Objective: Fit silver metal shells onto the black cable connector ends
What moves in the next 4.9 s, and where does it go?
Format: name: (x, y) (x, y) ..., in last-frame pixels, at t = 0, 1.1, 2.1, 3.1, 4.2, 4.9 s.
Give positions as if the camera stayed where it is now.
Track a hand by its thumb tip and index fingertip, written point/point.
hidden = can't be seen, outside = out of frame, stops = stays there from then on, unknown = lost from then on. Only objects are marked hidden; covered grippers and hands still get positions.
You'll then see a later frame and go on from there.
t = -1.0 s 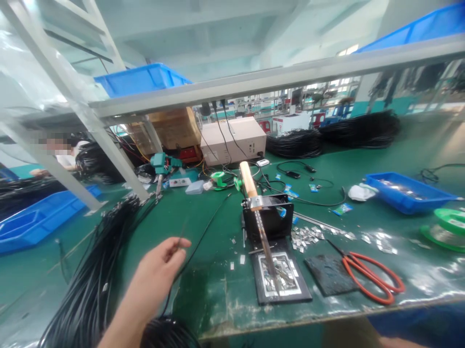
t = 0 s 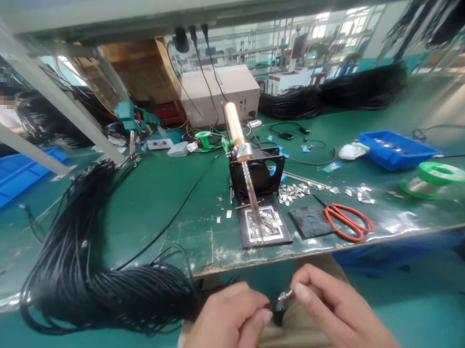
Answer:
black cable with connector end: (272, 305) (269, 288) (272, 287) (273, 282) (274, 287) (275, 288)
left hand: (265, 312)/(276, 324) (266, 292)/(273, 296) (275, 280)/(273, 295) (276, 281)/(276, 295) (274, 286)/(280, 300) (275, 289)/(281, 306)

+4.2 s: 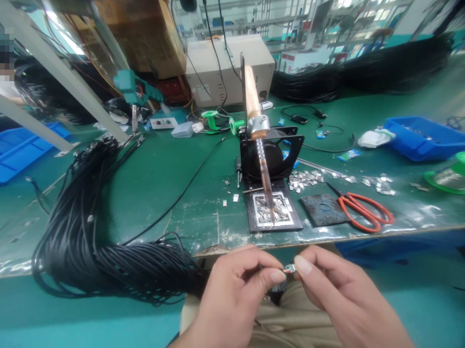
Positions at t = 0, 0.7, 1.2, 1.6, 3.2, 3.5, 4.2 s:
black cable with connector end: (282, 271) (283, 272) (282, 264) (277, 261) (272, 234) stops
silver metal shell: (290, 268) (290, 270) (289, 262) (285, 258) (278, 231) stops
left hand: (283, 270)/(289, 284) (284, 273)/(289, 289) (291, 264)/(288, 273) (285, 261)/(277, 270) (280, 238)/(270, 242) (276, 235)/(269, 241) (276, 240)/(269, 237)
right hand: (292, 252)/(304, 289) (294, 255)/(307, 294) (294, 258)/(297, 270) (302, 262)/(295, 263) unknown

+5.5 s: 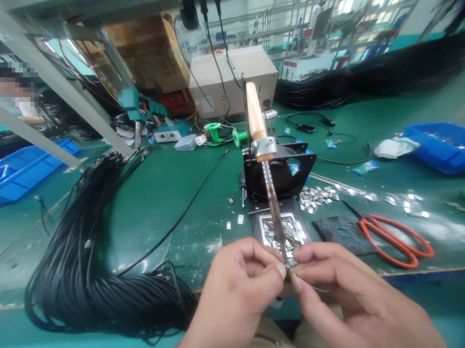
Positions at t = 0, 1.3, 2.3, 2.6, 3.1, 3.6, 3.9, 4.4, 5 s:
left hand: (292, 276)/(282, 279) (288, 267)/(281, 279) (295, 269)/(280, 279) (293, 265)/(278, 274) (291, 261)/(277, 273) (291, 261)/(276, 272) (292, 261)/(277, 273) (293, 263)/(275, 274) (293, 268)/(277, 279)
right hand: (302, 278)/(295, 283) (302, 276)/(293, 285) (297, 257)/(303, 277) (290, 253)/(299, 273) (292, 251)/(298, 270) (291, 252)/(299, 272) (290, 251)/(298, 271) (288, 249)/(299, 270) (294, 259)/(300, 277)

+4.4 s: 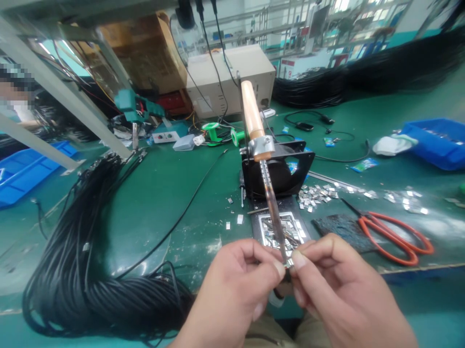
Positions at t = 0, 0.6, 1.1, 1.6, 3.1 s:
black cable with connector end: (284, 266) (283, 271) (283, 276) stops
silver metal shell: (289, 263) (288, 268) (289, 274) stops
left hand: (293, 263)/(275, 275) (293, 268)/(277, 280) (294, 274)/(280, 286) (291, 270)/(280, 283) (295, 272)/(283, 284)
right hand: (288, 249)/(298, 270) (293, 259)/(299, 277) (294, 272)/(301, 286) (296, 269)/(300, 284) (300, 270)/(303, 288)

